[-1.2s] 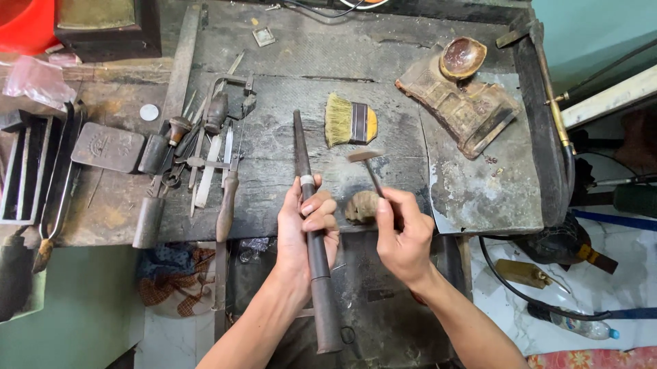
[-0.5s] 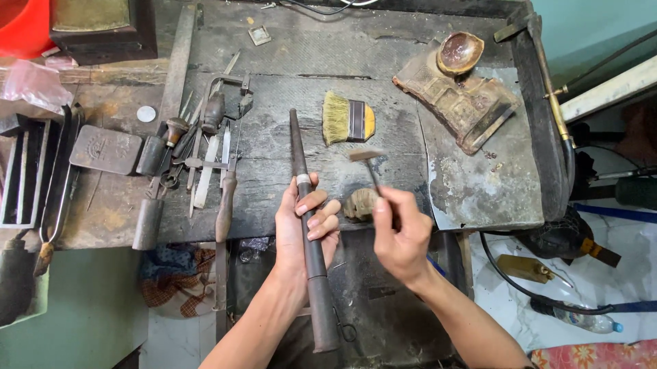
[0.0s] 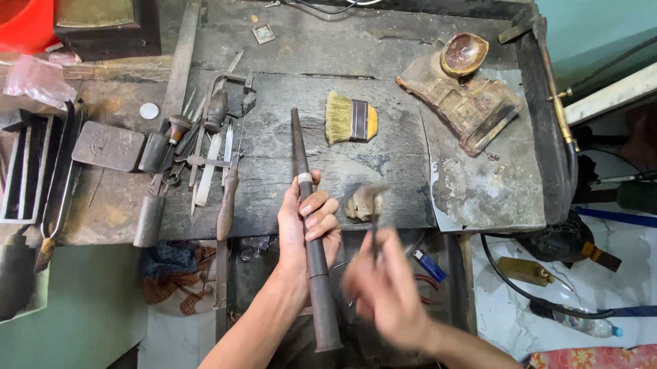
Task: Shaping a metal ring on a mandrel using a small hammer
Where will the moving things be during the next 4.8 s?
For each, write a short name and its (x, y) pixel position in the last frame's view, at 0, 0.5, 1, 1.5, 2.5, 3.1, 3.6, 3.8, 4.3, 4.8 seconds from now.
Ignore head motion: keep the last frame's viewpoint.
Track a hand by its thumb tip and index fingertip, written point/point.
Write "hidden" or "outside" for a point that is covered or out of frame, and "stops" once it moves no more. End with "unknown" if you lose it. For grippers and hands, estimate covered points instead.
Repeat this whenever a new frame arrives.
small hammer: (375, 234) (352, 216) (384, 189) (383, 187) (349, 202) (368, 190) (361, 192) (383, 183) (366, 187) (343, 201)
left hand: (300, 179)/(314, 175) (300, 171)/(325, 182) (300, 174)/(317, 184) (300, 175)/(316, 182) (300, 172)/(316, 193) (298, 176)/(316, 183) (291, 170)/(314, 179) (294, 170)/(313, 180) (293, 174)/(309, 180) (292, 175)/(302, 192)
right hand: (359, 255)/(363, 261) (363, 237)/(358, 208) (394, 202)/(383, 175) (386, 203)/(372, 183) (362, 216)/(341, 205) (370, 203)/(353, 197) (364, 206)/(348, 196) (386, 197)/(374, 179) (371, 203)/(355, 200) (352, 218)/(336, 204)

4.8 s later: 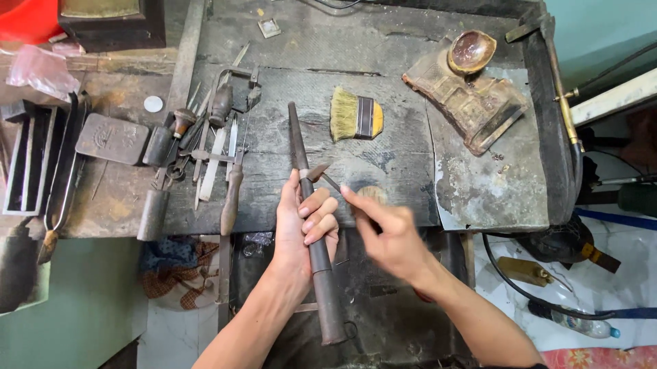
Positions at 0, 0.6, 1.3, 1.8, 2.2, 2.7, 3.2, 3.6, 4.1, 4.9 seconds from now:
tapered steel ring mandrel: (314, 225) (319, 225) (316, 225) (312, 225) (310, 225) (310, 226) (306, 226) (304, 227) stops
small hammer: (349, 197) (370, 178) (363, 186) (345, 196) (380, 179) (349, 191) (342, 196) (348, 191) (338, 195) (361, 183)
left hand: (298, 171)/(308, 188) (301, 168)/(317, 179) (293, 166)/(314, 176) (296, 168)/(308, 189) (294, 169)/(309, 176) (291, 169)/(307, 179) (289, 168)/(306, 179) (286, 169)/(302, 175) (283, 172)/(297, 190) (284, 172)/(304, 173)
right hand: (358, 215)/(342, 200) (376, 191)/(359, 178) (369, 199)/(354, 182) (354, 212)/(341, 202) (383, 196)/(371, 180) (352, 209)/(336, 197) (353, 214)/(339, 201) (352, 208)/(336, 197) (347, 209)/(334, 199) (365, 198)/(355, 182)

